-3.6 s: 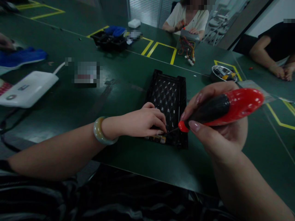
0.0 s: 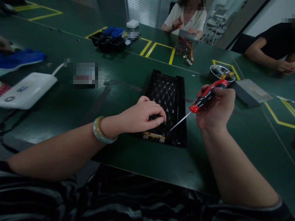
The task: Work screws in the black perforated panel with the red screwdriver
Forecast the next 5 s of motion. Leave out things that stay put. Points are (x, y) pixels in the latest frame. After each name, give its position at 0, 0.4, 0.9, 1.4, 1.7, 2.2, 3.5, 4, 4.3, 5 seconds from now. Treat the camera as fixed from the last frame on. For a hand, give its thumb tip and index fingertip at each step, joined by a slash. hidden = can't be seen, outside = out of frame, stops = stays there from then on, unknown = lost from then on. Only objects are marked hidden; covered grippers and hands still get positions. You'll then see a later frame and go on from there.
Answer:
red and black screwdriver: (205, 98) (205, 98) (206, 99) (209, 98) (216, 99) (221, 103) (211, 104) (205, 102) (213, 98) (168, 106)
left hand: (163, 120)/(165, 122) (164, 120)/(164, 123) (164, 121)/(164, 123) (163, 135)/(165, 138) (163, 135)/(167, 138) (163, 136)/(167, 139) (163, 136)/(166, 138) (164, 136)/(166, 138) (164, 136)/(166, 139) (164, 133)/(167, 136)
right hand: (220, 87)/(207, 88) (222, 87)/(208, 89) (222, 87)/(210, 89) (225, 86)/(210, 89) (227, 88)/(216, 89) (192, 108)/(209, 88) (202, 104)/(207, 79) (203, 96)/(209, 81) (218, 86)/(223, 78) (173, 110)/(163, 105)

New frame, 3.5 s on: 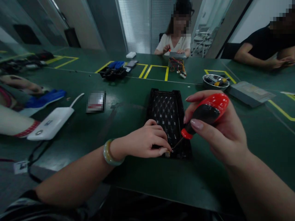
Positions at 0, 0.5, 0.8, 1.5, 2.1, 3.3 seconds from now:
red and black screwdriver: (203, 117) (199, 115) (206, 110) (169, 119) (168, 124) (168, 122)
left hand: (167, 151)/(170, 152) (168, 150)/(171, 153) (168, 151)/(171, 153) (167, 148)/(171, 150) (151, 114)/(147, 101) (148, 108)/(148, 103)
right hand: (190, 121)/(190, 100) (191, 113)/(194, 100) (202, 103)/(205, 95) (174, 124)/(164, 120) (175, 123)/(162, 116) (178, 116)/(180, 113)

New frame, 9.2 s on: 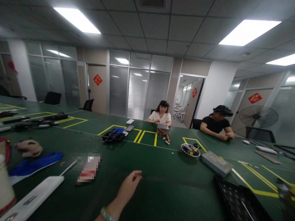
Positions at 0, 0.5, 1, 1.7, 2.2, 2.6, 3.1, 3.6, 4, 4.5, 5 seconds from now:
black perforated panel: hidden hidden (223, 220) (157, 195) (155, 199) (155, 196) stops
small yellow and green circuit board: hidden hidden (144, 208) (144, 208) (144, 208) (144, 208) (144, 208) (145, 206) (144, 203) (158, 193) (158, 192)
left hand: (140, 176)/(141, 173) (140, 176)/(141, 173) (142, 176)/(141, 173) (142, 174)/(143, 168) (143, 175)/(143, 171) (143, 176)/(143, 171) (143, 176)/(143, 171) (143, 176)/(143, 171) (143, 176)/(143, 171) (142, 175)/(142, 166) (153, 196)/(155, 189)

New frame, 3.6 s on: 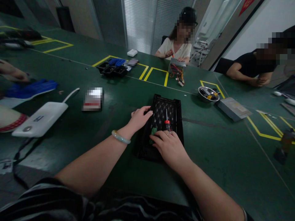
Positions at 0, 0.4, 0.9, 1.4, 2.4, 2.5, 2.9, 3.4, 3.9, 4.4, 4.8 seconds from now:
small yellow and green circuit board: (153, 133) (153, 132) (168, 126) (169, 126) (163, 133) (163, 135) (154, 152) (151, 155) stops
left hand: (151, 111)/(151, 107) (151, 111)/(151, 107) (151, 110)/(150, 102) (163, 129)/(166, 124) (161, 126)/(166, 123) (161, 128)/(167, 124) (157, 115)/(162, 110) (157, 116)/(162, 111) (158, 118)/(162, 111) stops
right hand: (154, 144)/(150, 137) (156, 141)/(150, 136) (177, 129)/(174, 126) (178, 129)/(176, 121) (166, 139)/(167, 134) (164, 140)/(165, 135) (156, 158)/(155, 151) (155, 156)/(153, 155) stops

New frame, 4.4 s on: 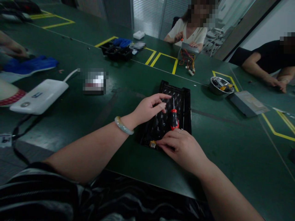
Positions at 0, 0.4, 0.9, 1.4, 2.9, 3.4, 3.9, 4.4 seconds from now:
red and black screwdriver: (175, 118) (175, 118) (175, 118) (203, 112) (214, 122) (208, 122) (206, 123) (208, 126)
small yellow and green circuit board: (154, 144) (154, 144) (160, 146) stops
left hand: (165, 104)/(171, 97) (165, 105)/(171, 98) (165, 104)/(170, 98) (162, 101)/(167, 95) (169, 136)/(170, 129) (162, 129)/(161, 129) (156, 135)/(153, 135) (154, 138)/(151, 138)
right hand: (161, 144)/(157, 144) (160, 144)/(156, 144) (170, 129)/(169, 118) (200, 113)/(206, 108) (232, 113)/(221, 117) (223, 114)/(212, 116) (217, 114)/(208, 116) (218, 115)/(208, 116)

